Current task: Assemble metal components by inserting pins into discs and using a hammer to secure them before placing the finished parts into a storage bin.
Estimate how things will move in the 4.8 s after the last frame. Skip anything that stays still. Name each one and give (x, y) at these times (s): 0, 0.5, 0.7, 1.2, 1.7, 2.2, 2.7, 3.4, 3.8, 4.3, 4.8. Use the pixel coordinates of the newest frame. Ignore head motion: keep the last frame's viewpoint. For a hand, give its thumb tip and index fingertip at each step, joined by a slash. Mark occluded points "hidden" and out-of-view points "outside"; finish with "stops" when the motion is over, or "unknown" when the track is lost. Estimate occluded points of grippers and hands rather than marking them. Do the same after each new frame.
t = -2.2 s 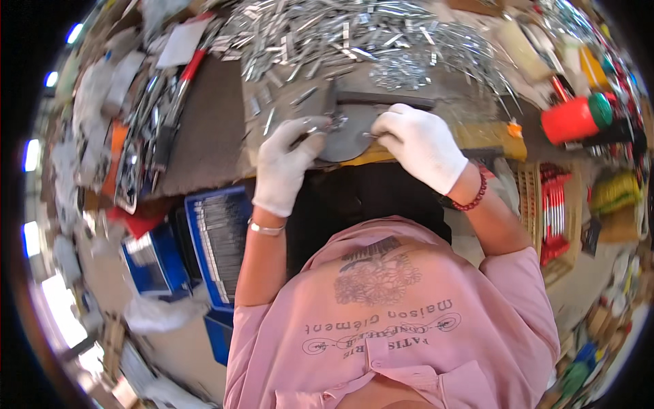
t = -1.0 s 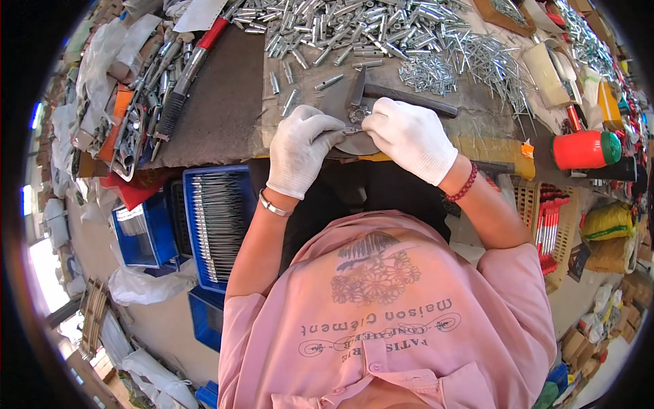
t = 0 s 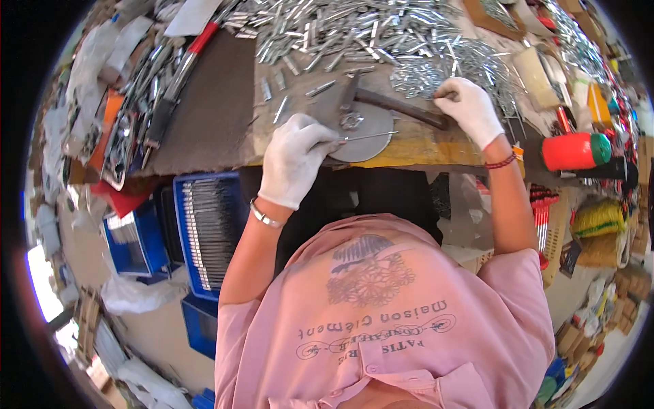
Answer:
dark-handled hammer: (385, 103) (385, 103) (385, 103) (385, 103) (385, 103) (386, 99) (371, 136) (371, 107) stops
silver metal sleeve: (338, 141) (340, 140) (340, 140) (343, 139) (345, 137) (341, 139) (336, 137) (347, 130) (337, 146) (213, 232) (206, 266)
thin metal rod: (371, 136) (371, 135) (362, 136) (356, 136) (357, 134) (372, 134) (380, 132) (363, 159) (354, 174) (242, 238) hidden
left hand: (333, 146)/(331, 141) (336, 141)/(332, 137) (333, 141)/(332, 137) (333, 139)/(334, 136) (338, 136)/(337, 134) (334, 139)/(332, 136) (334, 140)/(332, 134) (346, 140)/(346, 134) (336, 166)/(324, 137) (224, 232)/(215, 229) (209, 266)/(203, 270)
right hand: (439, 101)/(441, 95) (439, 97)/(442, 92) (384, 124)/(386, 118) (358, 133)/(359, 127) (362, 133)/(358, 128) (406, 108)/(400, 92) (409, 153)/(388, 138) (390, 163)/(388, 155) (360, 193)/(357, 184) (378, 142)/(366, 118) (375, 136)/(363, 116)

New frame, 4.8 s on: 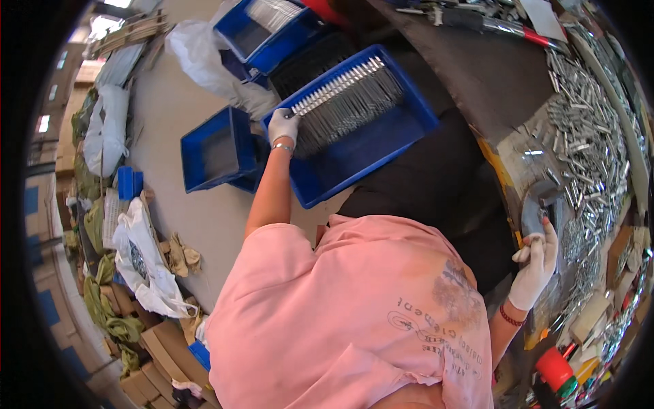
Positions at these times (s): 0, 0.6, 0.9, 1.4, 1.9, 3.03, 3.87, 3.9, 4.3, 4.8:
silver metal sleeve: (533, 153) (529, 150) (539, 176) (532, 208) (528, 207) (527, 210) (529, 211) (530, 212) (529, 210) (524, 208)
thin metal rod: hidden hidden hidden (570, 269) (528, 222) (529, 226) (528, 217) (528, 217) (529, 221) (530, 227)
left hand: (292, 118)/(283, 114) (519, 148)/(521, 139) (526, 167)/(530, 162) (522, 202)/(526, 199) (516, 202)/(523, 199) (514, 203)/(521, 201) (521, 205)/(526, 204) (521, 205)/(526, 204) (521, 203)/(525, 201) (517, 202)/(522, 199)
right hand: (537, 235)/(541, 215) (526, 255)/(528, 249) (567, 284)/(572, 283) (565, 282)/(569, 274) (532, 239)/(534, 240) (560, 267)/(564, 265) (536, 222)/(539, 220) (535, 221)/(538, 219) (531, 215)/(533, 213) (547, 237)/(559, 222)

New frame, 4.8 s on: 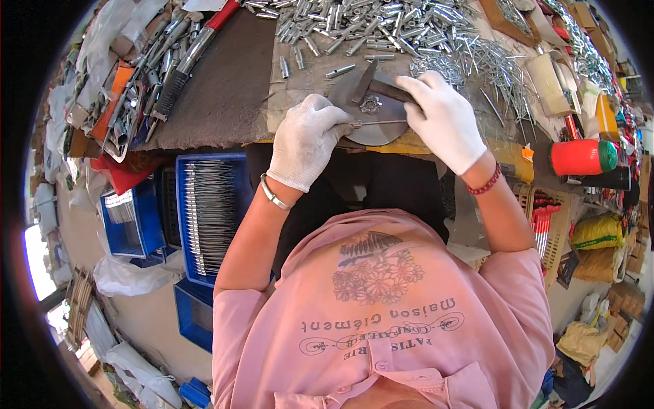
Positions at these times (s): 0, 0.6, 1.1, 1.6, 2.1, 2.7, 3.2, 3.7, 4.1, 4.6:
dark-handled hammer: (393, 93) (386, 123) (401, 101) (397, 95) stops
silver metal sleeve: (352, 125) (351, 125) (352, 129) (345, 131) (208, 216) (196, 267) hidden hidden hidden hidden
thin metal rod: (384, 123) (382, 128) (381, 133) (361, 166) (238, 225) hidden hidden hidden hidden hidden
thin metal rod: hidden hidden hidden hidden hidden hidden hidden hidden (458, 81) (377, 125)
silver metal sleeve: (284, 67) (284, 67) (284, 67) (284, 67) hidden hidden (283, 78) (311, 53) (342, 121) (348, 121)
left hand: (348, 125)/(346, 120) (347, 128)/(344, 121) (346, 131)/(346, 123) (343, 151)/(328, 121) (219, 217)/(207, 212) (198, 246)/(191, 249) (280, 87)/(282, 78) (317, 68)/(325, 48) (337, 125)/(341, 113) (346, 124)/(345, 116)
right hand: (411, 106)/(402, 82) (419, 138)/(404, 116) (398, 142)/(404, 132) (367, 186)/(364, 175) (392, 125)/(384, 102) (396, 124)/(385, 104) (385, 144)/(368, 127) (470, 110)/(470, 103) (465, 98)/(460, 76) (401, 126)/(403, 126)

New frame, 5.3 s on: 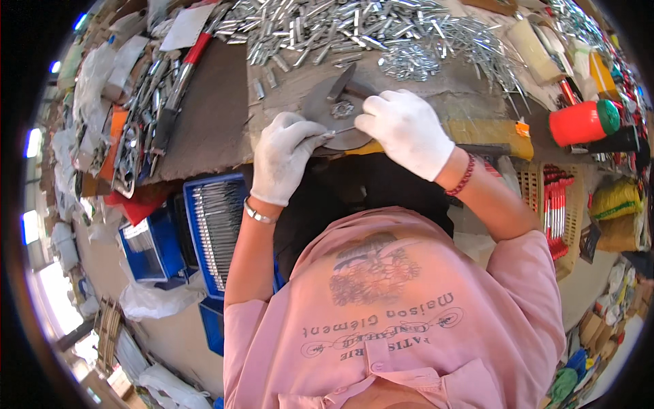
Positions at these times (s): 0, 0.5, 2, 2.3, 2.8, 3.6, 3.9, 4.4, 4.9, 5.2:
dark-handled hammer: (364, 92) (364, 92) (364, 92) (364, 92) (376, 113) (360, 97) stops
thin metal rod: (345, 130) (355, 129) hidden hidden (359, 128) (352, 151) (351, 165) (264, 213) (243, 273) hidden
silver metal sleeve: (325, 135) (323, 139) hidden hidden (327, 135) (328, 142) (330, 135) (229, 196) (222, 272) hidden
left hand: (320, 138)/(320, 131) (319, 144)/(318, 137) (322, 137)/(321, 134) (323, 137)/(321, 133) (323, 138)/(320, 131) (320, 140)/(318, 129) (326, 158)/(314, 132) (241, 207)/(230, 195) (227, 270)/(221, 272) (211, 285)/(209, 286)
right hand: (374, 127)/(367, 126) (447, 75)/(446, 71) (341, 123)/(315, 95) (336, 133)/(307, 109) (402, 133)/(381, 102) (369, 160)/(374, 154) (362, 181)/(358, 181) (364, 131)/(349, 103) (371, 117)/(360, 95) (363, 127)/(349, 106)

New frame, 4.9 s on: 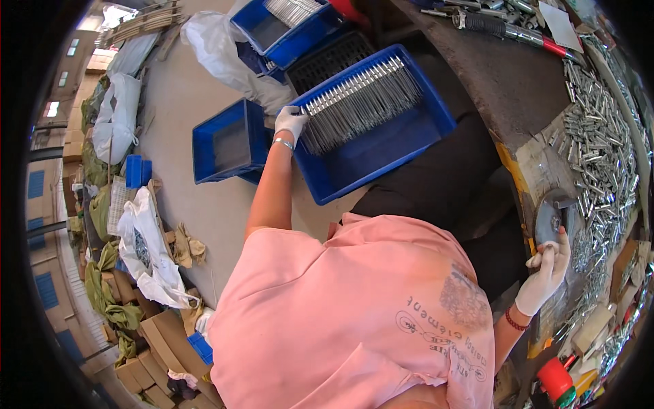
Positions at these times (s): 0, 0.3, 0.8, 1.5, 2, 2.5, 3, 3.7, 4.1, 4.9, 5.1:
silver metal sleeve: hidden hidden (564, 136) (565, 224) (552, 222) hidden hidden (542, 231) stops
thin metal rod: hidden hidden hidden hidden hidden hidden hidden (571, 307) (539, 246) (532, 234) (532, 233)
left hand: (309, 116)/(300, 109) (289, 107)/(284, 104) (548, 133)/(553, 118) (547, 197)/(550, 195) (533, 194)/(538, 190) (537, 204)/(541, 198) (539, 205)/(543, 195) (523, 212)/(531, 207) (524, 214)/(528, 211) stops
right hand: (551, 245)/(560, 227) (546, 243)/(555, 224) (535, 249)/(542, 231) (576, 294)/(587, 294) (564, 310)/(562, 309) (571, 300)/(573, 299) (571, 291)/(574, 293) (561, 309)/(572, 307) (538, 262)/(537, 260) (536, 247)/(537, 247) (537, 245)/(537, 246)

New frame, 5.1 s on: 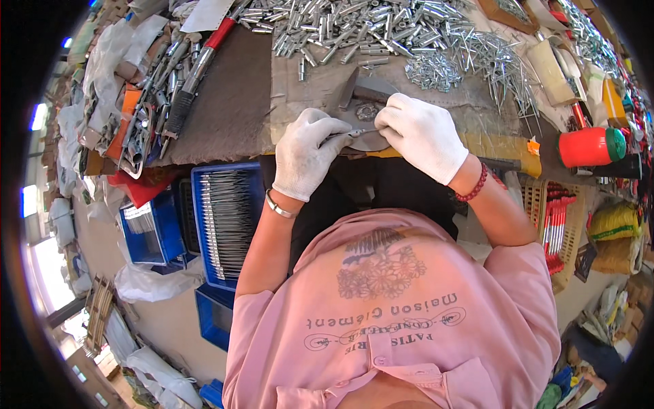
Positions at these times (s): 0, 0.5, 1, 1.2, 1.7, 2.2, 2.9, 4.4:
thin metal rod: (368, 131) (364, 134) (379, 136) (383, 130) (374, 140) hidden hidden (382, 146)
left hand: (346, 139)/(344, 129) (344, 142)/(345, 132) (342, 147)/(341, 137) (344, 141)/(345, 133) (341, 149)/(339, 141) (339, 148)/(338, 141) (346, 140)/(344, 134) (347, 143)/(345, 135)
right hand: (386, 128)/(387, 127) (372, 132)/(375, 129) (464, 94)/(463, 89) (461, 87)/(461, 84) (408, 108)/(409, 106) (354, 141)/(361, 136) (364, 132)/(364, 128) (406, 131)/(401, 112)

